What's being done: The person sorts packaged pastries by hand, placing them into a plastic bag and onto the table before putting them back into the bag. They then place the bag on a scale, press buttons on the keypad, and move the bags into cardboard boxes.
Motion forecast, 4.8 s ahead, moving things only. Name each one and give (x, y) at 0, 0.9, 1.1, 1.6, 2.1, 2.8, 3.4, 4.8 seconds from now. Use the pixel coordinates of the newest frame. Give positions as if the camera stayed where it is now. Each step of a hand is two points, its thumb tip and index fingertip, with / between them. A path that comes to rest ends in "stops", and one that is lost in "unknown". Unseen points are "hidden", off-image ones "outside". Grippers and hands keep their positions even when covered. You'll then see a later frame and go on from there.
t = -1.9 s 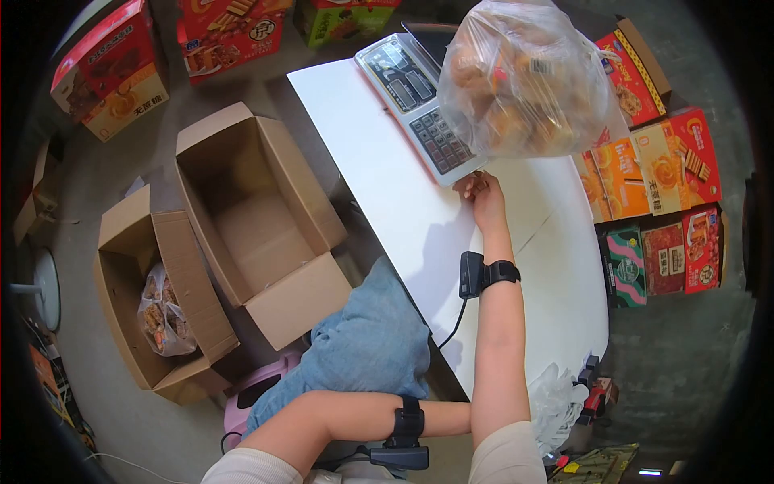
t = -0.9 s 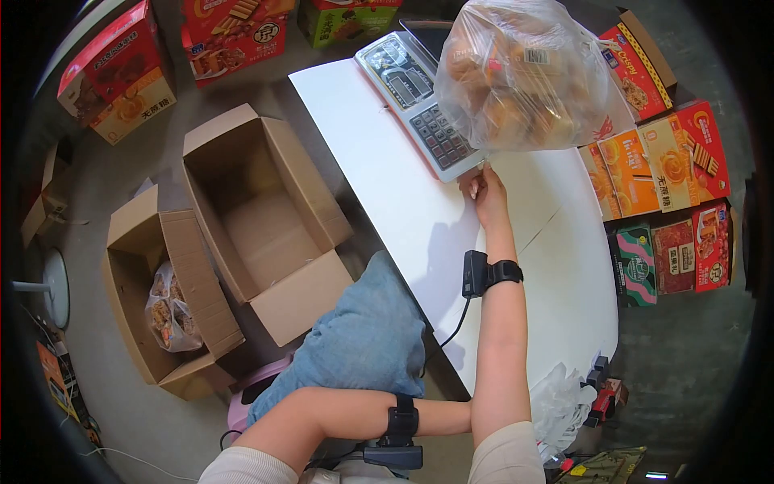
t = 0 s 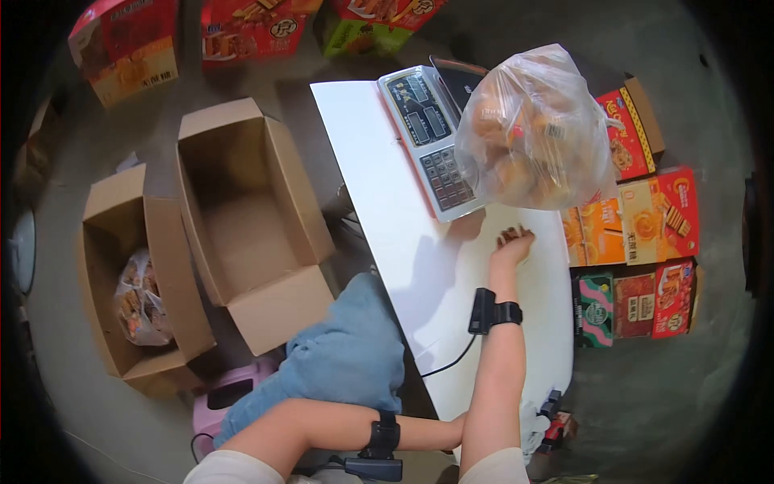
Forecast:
large plastic bag of round buns: (533, 131) (528, 132) (529, 133) (531, 138) (470, 163) (224, 212) (249, 218) (249, 218)
right hand: (529, 224)/(518, 222) (585, 109)/(587, 105) (591, 113)/(592, 109) (625, 118)/(619, 108) (664, 98)/(659, 97) (252, 196)/(233, 205) (284, 250)/(274, 241) (346, 384)/(296, 380)

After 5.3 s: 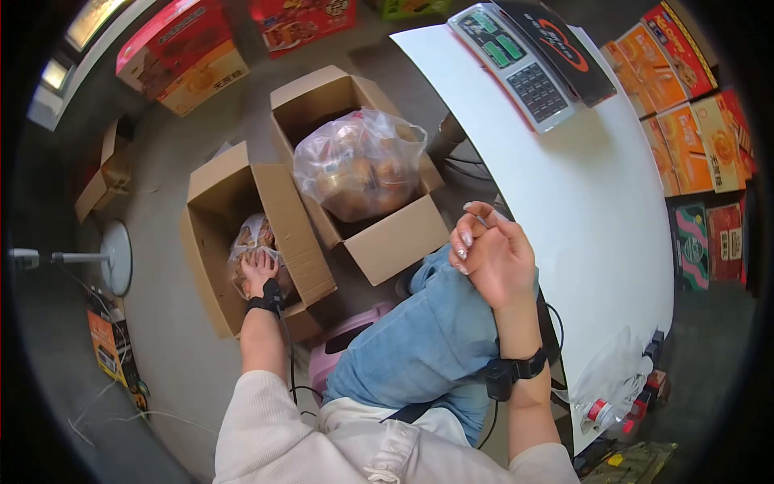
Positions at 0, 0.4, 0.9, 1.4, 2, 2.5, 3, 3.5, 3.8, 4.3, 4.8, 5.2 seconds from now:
smaller plastic bag of wrapped pastries: (258, 252) (261, 254) (262, 256) (262, 256) (263, 258) (264, 258) (267, 258) (266, 265) (265, 267) (254, 263) (234, 272) (467, 401)
left hand: (242, 255)/(254, 250) (238, 242)/(250, 246) (230, 244)/(241, 246) (225, 243)/(240, 249) (226, 241)/(236, 243) (229, 233)/(239, 238) (245, 247)/(252, 250) (234, 250)/(242, 249) (221, 251)/(231, 249) (191, 243)/(204, 243) (94, 227)/(113, 218) unknown
right hand: (503, 215)/(471, 208) (500, 204)/(462, 191) (468, 217)/(465, 210) (451, 218)/(448, 207) (457, 214)/(441, 204) (492, 208)/(457, 197) (610, 390)/(577, 394) outside/(564, 479) outside/(581, 481) outside (572, 460)/(559, 460) (562, 447)/(538, 414)

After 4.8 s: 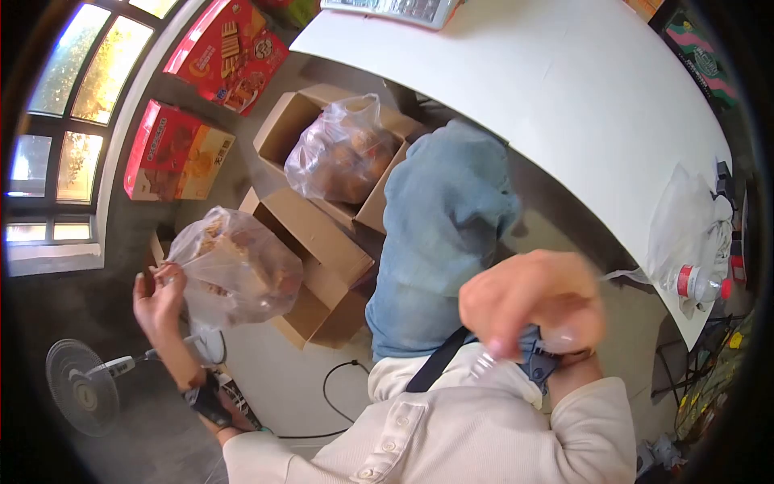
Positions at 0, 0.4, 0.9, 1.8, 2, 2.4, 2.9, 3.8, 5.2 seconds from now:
smaller plastic bag of wrapped pastries: (236, 266) (199, 225) (555, 112) outside outside outside outside stops
right hand: (552, 357)/(489, 353) (562, 338)/(493, 289) (620, 195)/(587, 138) outside outside outside (460, 7)/(469, 16) (409, 1)/(416, 1) (414, 6)/outside

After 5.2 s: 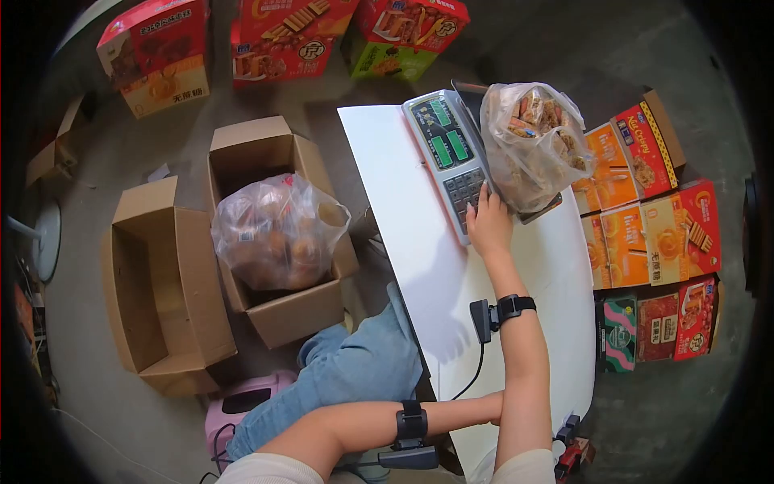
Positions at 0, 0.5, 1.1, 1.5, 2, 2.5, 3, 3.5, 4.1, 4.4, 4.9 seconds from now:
left hand: (535, 416)/(545, 409) (536, 412)/(545, 405) (534, 409)/(539, 399) (538, 400)/(544, 398) (528, 413)/(536, 405) (514, 427)/(522, 413) (520, 412)/(525, 413) (519, 422)/(525, 420) (515, 421)/(521, 419) (516, 418)/(523, 415) (517, 420)/(525, 414)
right hand: (470, 209)/(487, 184) (466, 200)/(485, 184) (463, 195)/(484, 177) (453, 191)/(486, 173) (457, 194)/(482, 176) (451, 208)/(461, 190) stops

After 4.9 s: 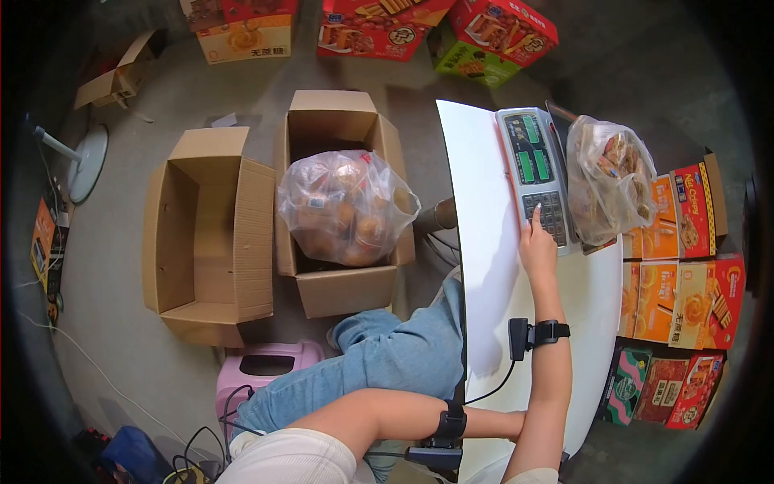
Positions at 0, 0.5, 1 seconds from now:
left hand: (525, 441)/(533, 436) (528, 454)/(535, 450) (518, 463)/(529, 456)
right hand: (527, 226)/(537, 208) (535, 230)/(543, 216) (567, 238)/(557, 262)

